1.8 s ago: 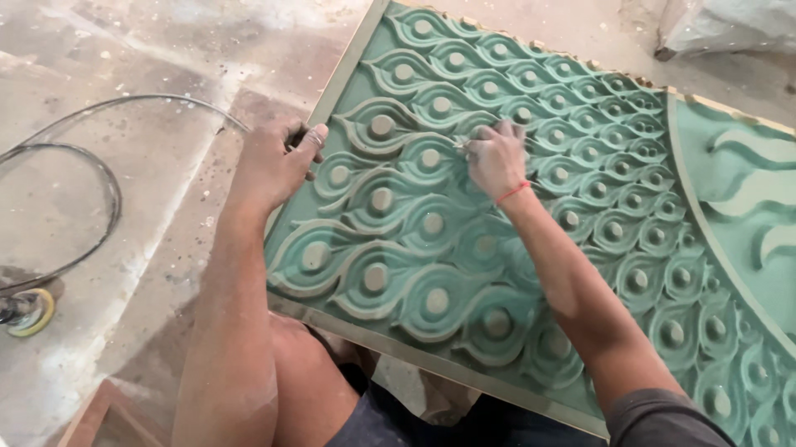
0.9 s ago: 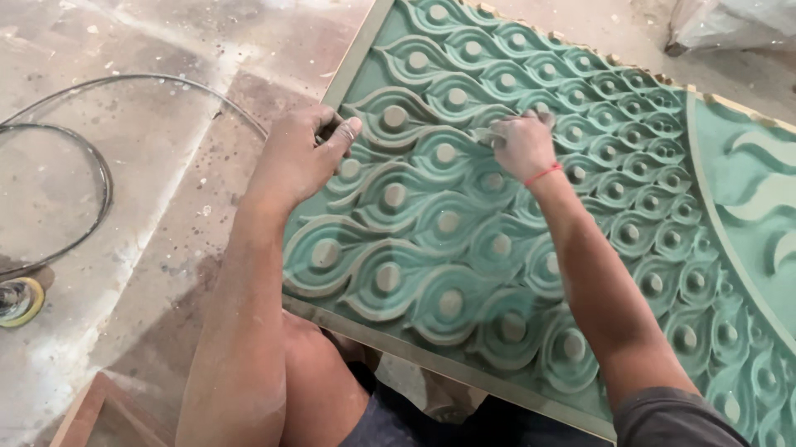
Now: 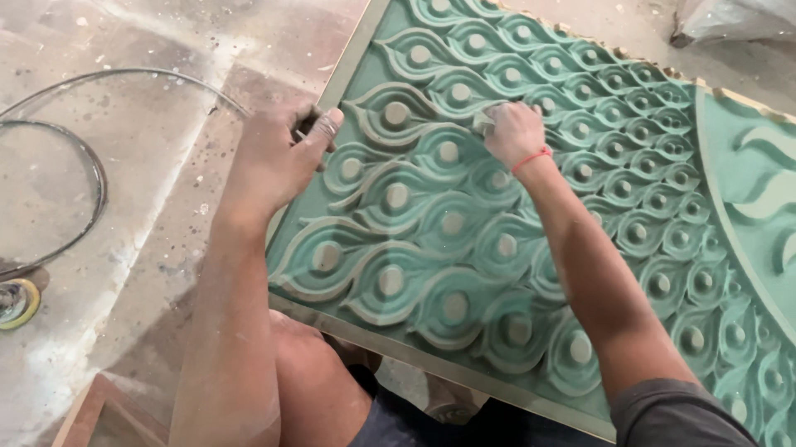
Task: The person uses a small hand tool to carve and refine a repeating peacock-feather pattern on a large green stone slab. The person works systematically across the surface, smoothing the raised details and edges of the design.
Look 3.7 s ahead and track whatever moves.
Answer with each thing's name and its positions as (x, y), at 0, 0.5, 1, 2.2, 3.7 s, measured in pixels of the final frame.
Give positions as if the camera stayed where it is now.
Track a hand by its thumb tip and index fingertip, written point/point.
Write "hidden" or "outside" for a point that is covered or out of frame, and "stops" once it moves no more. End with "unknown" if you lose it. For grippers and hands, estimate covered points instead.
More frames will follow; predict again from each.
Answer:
small folded piece of sandpaper: (483, 120) (497, 134) (500, 149) (511, 139) (520, 133)
left hand: (338, 115)/(329, 133) (324, 115)/(314, 142) (318, 116)/(310, 140) (317, 98)/(315, 118) (257, 112)/(260, 139)
right hand: (492, 130)/(488, 119) (505, 144)/(498, 140) (514, 160)/(503, 158) (518, 150)/(517, 141) (534, 140)/(521, 130)

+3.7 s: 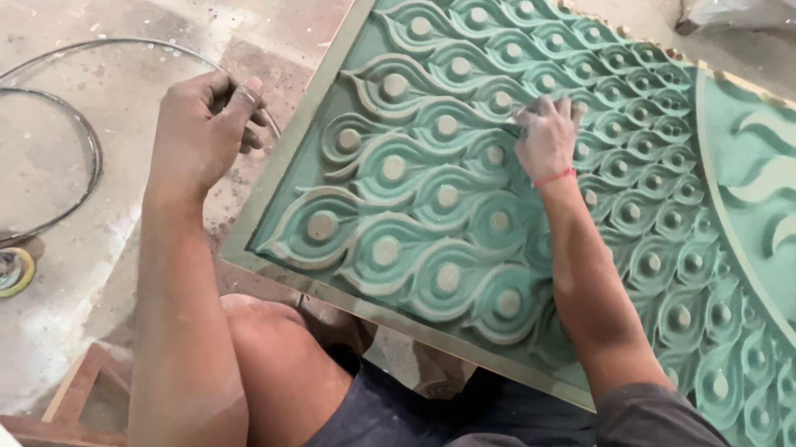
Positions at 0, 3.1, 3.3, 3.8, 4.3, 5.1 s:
small folded piece of sandpaper: (522, 118) (398, 166) (374, 141) (408, 119) (406, 122) (382, 124)
left hand: (254, 84)/(258, 112) (225, 22)/(230, 49) (221, 33)/(224, 63) (200, 44)/(201, 83) (211, 42)/(213, 89) (213, 38)/(234, 73)
right hand: (536, 126)/(523, 115) (397, 165)/(387, 164) (380, 144)/(373, 133) (410, 125)/(412, 104) (412, 129)/(413, 111) (389, 125)/(387, 112)

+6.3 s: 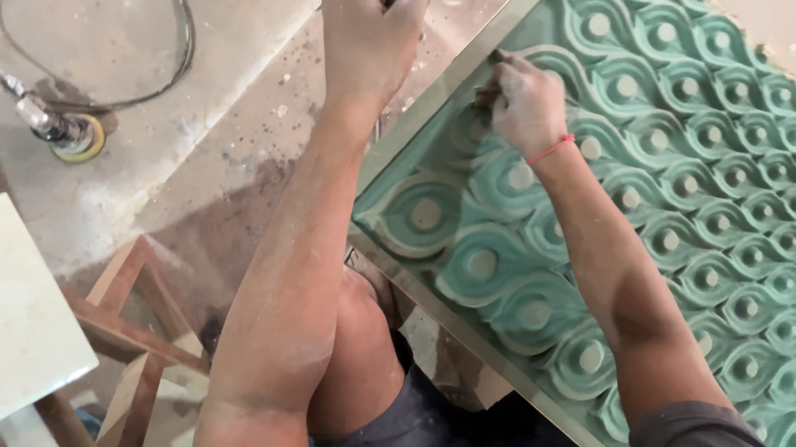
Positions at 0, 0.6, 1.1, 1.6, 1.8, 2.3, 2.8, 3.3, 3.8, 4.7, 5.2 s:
small folded piece of sandpaper: (489, 97) (493, 94) (547, 114) (499, 75) (475, 94) (494, 76) (475, 100) (485, 82) (475, 100) (473, 98) (466, 115)
left hand: outside/(397, 12) outside/(401, 18) outside/(369, 10) outside outside/(393, 4) outside/(384, 13) outside/(387, 14) outside/(394, 7) outside outside/(403, 18) outside/(408, 21)
right hand: (500, 96)/(495, 88) (499, 97)/(499, 78) (545, 116)/(555, 101) (488, 92)/(489, 78) (483, 94)/(473, 82) (494, 85)/(482, 73) (495, 94)/(481, 86) (485, 89)/(470, 77) (492, 104)/(472, 95) (477, 104)/(471, 103) (482, 116)/(466, 115)

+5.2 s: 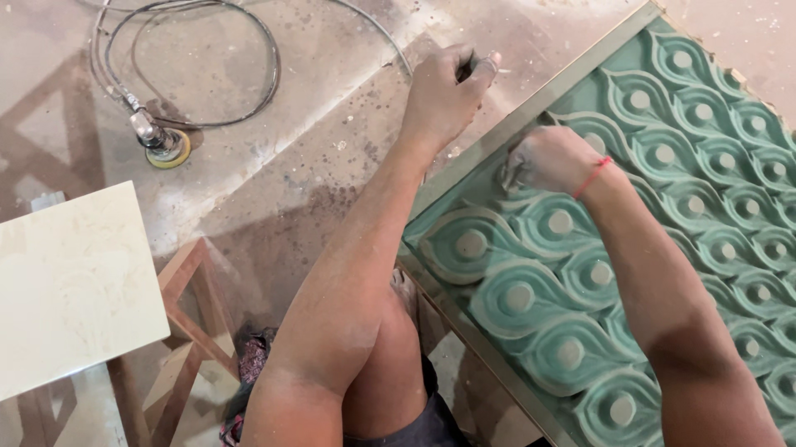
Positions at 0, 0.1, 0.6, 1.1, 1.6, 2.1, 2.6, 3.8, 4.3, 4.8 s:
small folded piece of sandpaper: (511, 171) (508, 171) (533, 163) (521, 188) (505, 172) (554, 128) (535, 148) (548, 145) (556, 151) (512, 170)
left hand: (496, 57)/(474, 89) (497, 56)/(476, 88) (499, 56)/(482, 89) (504, 51)/(486, 87) (513, 50)/(493, 86) (498, 51)/(480, 86) (490, 54)/(474, 92) (515, 61)/(496, 94) (504, 60)/(485, 95) (569, 54)/(530, 84)
right hand: (526, 173)/(511, 171) (522, 169)/(511, 164) (543, 167)/(533, 164) (533, 198)/(521, 189) (512, 178)/(506, 170) (556, 144)/(558, 126) (545, 151)/(538, 137) (544, 155)/(538, 148) (547, 152)/(548, 146) (515, 176)/(511, 167)

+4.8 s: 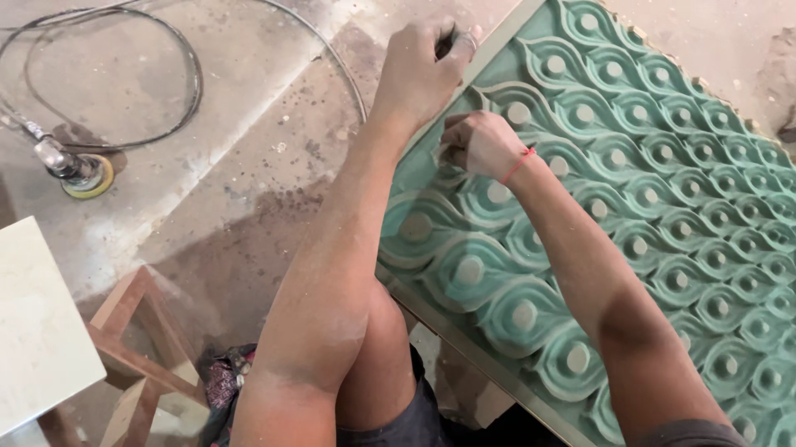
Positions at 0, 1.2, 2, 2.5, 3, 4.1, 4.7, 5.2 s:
small folded piece of sandpaper: (449, 151) (466, 166) (463, 159) (468, 151) (523, 128) (459, 119) (450, 123) (456, 130)
left hand: (476, 30)/(446, 64) (449, 39)/(432, 73) (418, 34)/(409, 68) (399, 35)/(392, 68) (378, 38)/(378, 67) (345, 16)/(346, 50) (322, 22)/(327, 56) (338, 24)/(340, 59)
right hand: (452, 157)/(448, 149) (471, 174)/(466, 173) (474, 164)/(464, 157) (475, 161)/(465, 155) (523, 134)/(522, 122) (466, 124)/(463, 108) (451, 130)/(438, 115) (462, 135)/(453, 117)

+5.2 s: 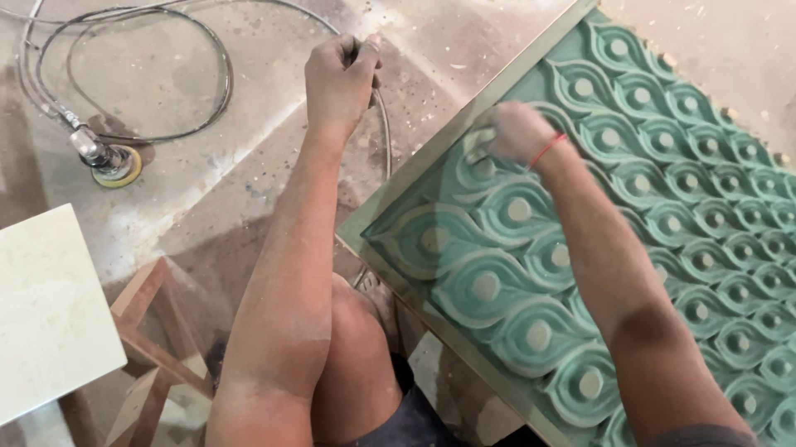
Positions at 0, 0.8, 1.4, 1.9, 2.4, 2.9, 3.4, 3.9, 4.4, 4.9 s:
small folded piece of sandpaper: (479, 144) (460, 161) (528, 168) (504, 182) (500, 183) (559, 147) (524, 135) (550, 94) (555, 109) (531, 110)
left hand: (375, 36)/(374, 69) (393, 42)/(393, 71) (392, 40)/(390, 72) (406, 36)/(403, 68) (435, 32)/(428, 66) (450, 41)/(440, 72) (452, 51)/(441, 79) (467, 59)/(453, 88) (469, 65)/(452, 93) (479, 62)/(454, 92)
right hand: (485, 150)/(477, 131) (470, 163)/(463, 148) (516, 165)/(532, 149) (518, 199)/(501, 190) (519, 202)/(508, 182) (565, 159)/(560, 142) (515, 138)/(528, 124) (548, 95)/(546, 94) (558, 116)/(555, 99) (541, 110)/(540, 107)

